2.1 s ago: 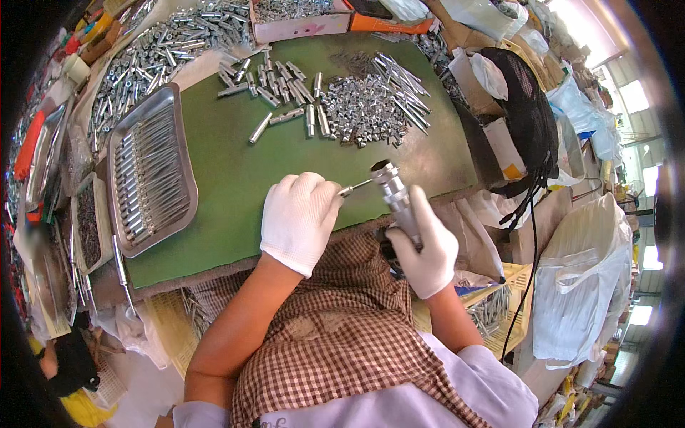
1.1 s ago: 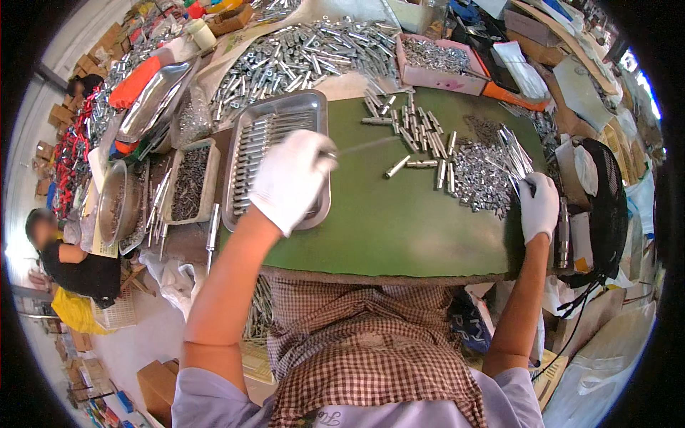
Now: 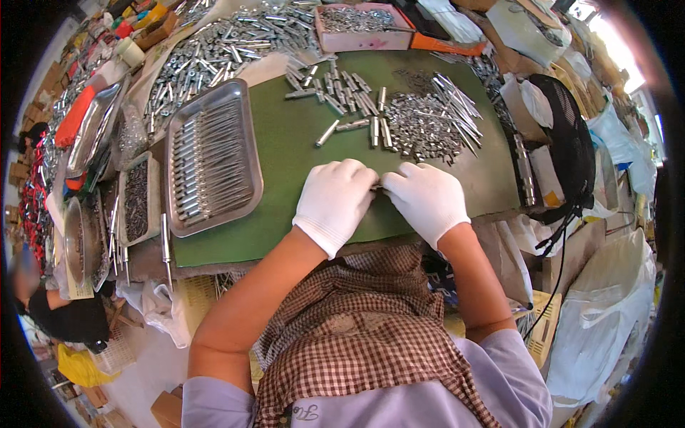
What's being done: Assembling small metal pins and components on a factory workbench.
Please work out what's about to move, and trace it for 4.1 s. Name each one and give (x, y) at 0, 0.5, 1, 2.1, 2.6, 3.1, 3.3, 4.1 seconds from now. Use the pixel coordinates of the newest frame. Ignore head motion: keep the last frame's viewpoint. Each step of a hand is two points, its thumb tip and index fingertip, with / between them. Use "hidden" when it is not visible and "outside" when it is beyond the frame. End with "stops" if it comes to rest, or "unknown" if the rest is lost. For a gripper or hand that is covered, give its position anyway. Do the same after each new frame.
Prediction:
steel sleeve with needle fitted: (376, 187) (369, 190) (369, 183) (195, 114) (198, 112) hidden hidden hidden
slotted steel sleeve: (326, 133) (326, 133) (326, 133) (326, 133) (326, 133) (326, 133) (330, 132) (394, 207)
left hand: (369, 195)/(370, 178) (360, 194)/(362, 159) (366, 192)/(363, 178) (193, 110)/(188, 107) (192, 119)/(195, 113) (235, 102)/(239, 97) (319, 142)/(316, 126) (385, 215)/(384, 206)
right hand: (395, 194)/(395, 188) (398, 188)/(385, 171) (435, 176)/(427, 158) (441, 178)/(432, 158) (440, 178)/(434, 162) (437, 177)/(441, 145) (437, 179)/(436, 150) (434, 204)/(432, 196)

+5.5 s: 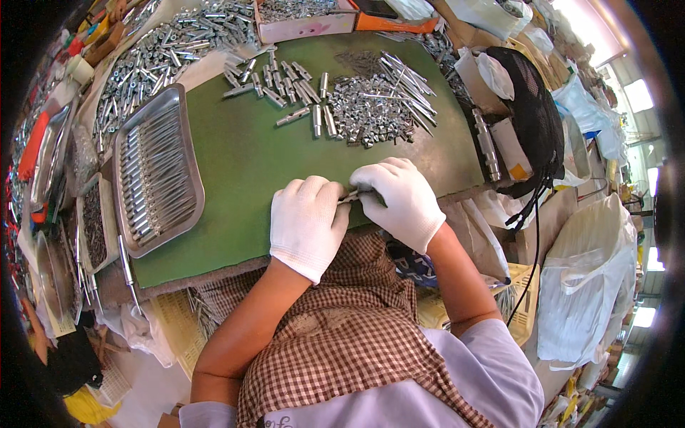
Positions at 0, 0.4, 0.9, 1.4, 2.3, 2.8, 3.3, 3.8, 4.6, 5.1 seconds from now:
thick steel hammering bar: (487, 144) (487, 144) (487, 144) (471, 143) (489, 146) (496, 154) stops
long tapered steel needle: (363, 192) (368, 189) (375, 186) (381, 182) (374, 163) (368, 183) (377, 188) (375, 185) (389, 178) (390, 176)
right hand: (364, 195)/(357, 186) (357, 197)/(355, 192) (357, 205)/(351, 195) (460, 157)/(479, 125) (482, 160)/(497, 143) (385, 173)/(381, 164) (394, 188)/(392, 182) (390, 184)/(388, 178) (416, 136)/(416, 135) (416, 136)/(415, 134)

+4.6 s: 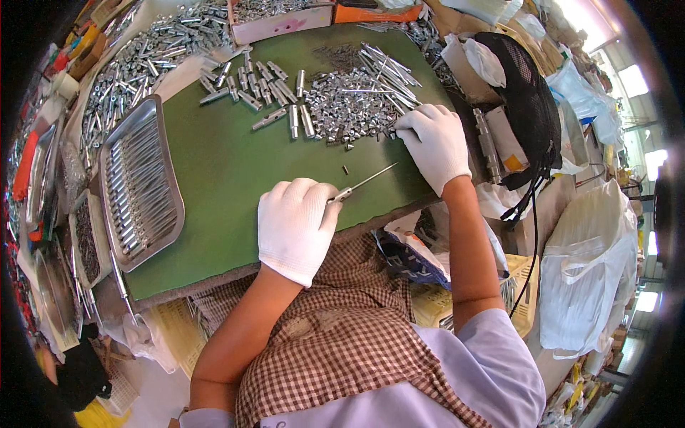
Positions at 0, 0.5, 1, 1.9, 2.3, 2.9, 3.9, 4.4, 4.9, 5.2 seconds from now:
thick steel hammering bar: (488, 146) (488, 146) (488, 146) (484, 146) (479, 146) (484, 139) (425, 182) (475, 124) stops
slotted steel sleeve: (339, 196) (340, 195) (338, 193) (343, 194) (363, 190) hidden (338, 201) (193, 161) (119, 142) (121, 141)
long tapered steel needle: (374, 177) (375, 175) (358, 186) (374, 175) (373, 187) (370, 210) (373, 186) (221, 144) (141, 128) (143, 128)
left hand: (333, 206)/(328, 199) (335, 205)/(330, 198) (334, 204)/(329, 196) (338, 204)/(334, 194) (349, 199)/(341, 200) (337, 221)/(332, 211) (330, 208)/(329, 201) (290, 193)/(282, 189) (123, 140)/(122, 136) (120, 142)/(121, 137)
right hand: (402, 130)/(403, 129) (402, 130)/(402, 128) (361, 190)/(351, 182) (466, 149)/(478, 126) (403, 151)/(401, 133) (478, 152)/(492, 130) (410, 206)/(439, 163) (414, 146)/(412, 130) (412, 153)/(410, 140) (413, 153)/(410, 141)

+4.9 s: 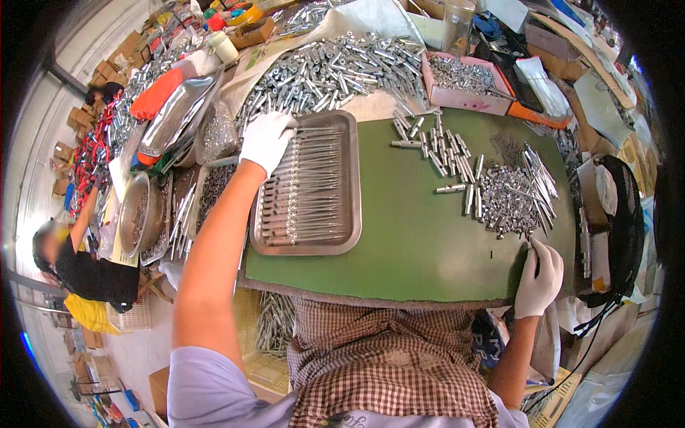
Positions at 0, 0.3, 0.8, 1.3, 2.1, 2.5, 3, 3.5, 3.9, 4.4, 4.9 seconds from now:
thick steel hammering bar: (584, 243) (584, 243) (584, 243) (584, 243) (584, 243) (584, 243) (584, 243) (584, 243) (584, 243) (584, 243) (504, 287)
slotted steel sleeve: (451, 188) (451, 188) (451, 188) (454, 189) (474, 273) (480, 273) stops
left hand: (293, 132)/(291, 127) (287, 131)/(289, 127) (273, 143)/(286, 132) (426, 209)/(435, 193) (464, 280)/(467, 272) (468, 279)/(472, 269) stops
right hand: (535, 253)/(537, 242) (535, 254)/(537, 243) (529, 252)/(533, 242) (495, 249)/(499, 246) (521, 266)/(517, 258) (511, 275)/(510, 267) (520, 252)/(521, 245) (516, 245)/(519, 241) (492, 274)/(494, 265) (552, 260)/(562, 244) (508, 314)/(525, 277)

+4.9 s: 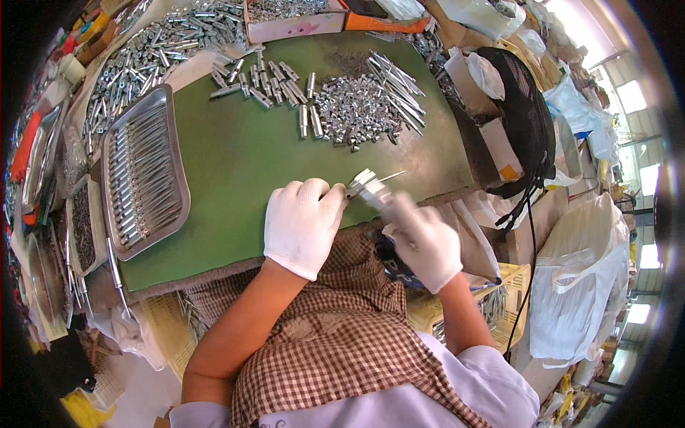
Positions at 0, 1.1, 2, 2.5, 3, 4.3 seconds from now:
thick steel hammering bar: (385, 203) hidden (482, 147) stops
slotted steel sleeve: (225, 91) (225, 91) (225, 91) (271, 141) (326, 201) (332, 198)
long tapered steel needle: (389, 177) (322, 196) hidden hidden hidden hidden
long tapered steel needle: hidden hidden (385, 164) (336, 189) (354, 192) (365, 182)
left hand: (338, 204)/(339, 193) (277, 209)/(273, 197) (128, 227)/(133, 212) (224, 96)/(222, 93) (318, 210)/(313, 196) (322, 208)/(321, 202)
right hand: (407, 230)/(407, 186) (420, 76)/(422, 74) (389, 167)/(385, 159) (360, 192)/(349, 183) (377, 191)/(370, 184) (411, 127)/(411, 124)

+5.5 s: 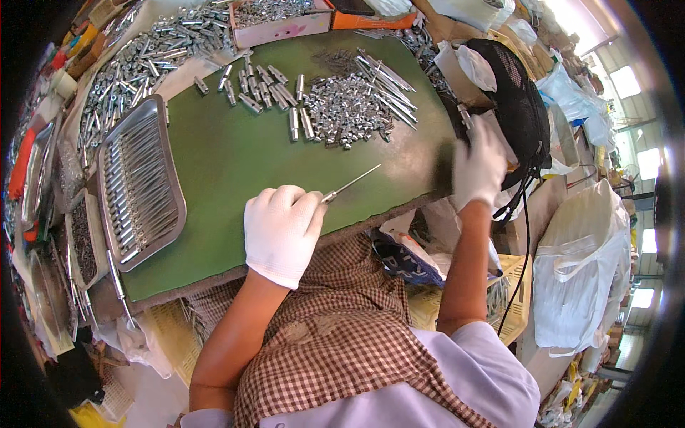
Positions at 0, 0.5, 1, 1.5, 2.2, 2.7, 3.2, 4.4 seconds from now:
thick steel hammering bar: (471, 131) (370, 209) (457, 148) (473, 141) stops
slotted steel sleeve: (325, 199) (327, 198) (329, 196) (314, 208) (137, 248) (133, 247) hidden hidden
slotted steel sleeve: (201, 85) (201, 85) (201, 85) (201, 85) (201, 85) (201, 85) hidden (313, 193)
long tapered steel needle: (359, 179) (365, 174) (358, 174) (349, 195) (170, 229) (166, 230) hidden hidden
long tapered steel needle: hidden hidden hidden hidden hidden (364, 146) (344, 184) (343, 184)
left hand: (318, 209)/(318, 201) (320, 209)/(318, 200) (327, 208)/(325, 194) (306, 212)/(303, 204) (133, 244)/(134, 236) (137, 243)/(134, 237) (195, 103)/(201, 95) (305, 204)/(302, 185)
right hand: (460, 145)/(466, 122) (380, 232)/(377, 189) (444, 166)/(465, 137) (384, 76)/(395, 73) (424, 79)/(421, 75) (399, 134)/(391, 126) (361, 186)/(358, 177) (363, 183)/(359, 178)

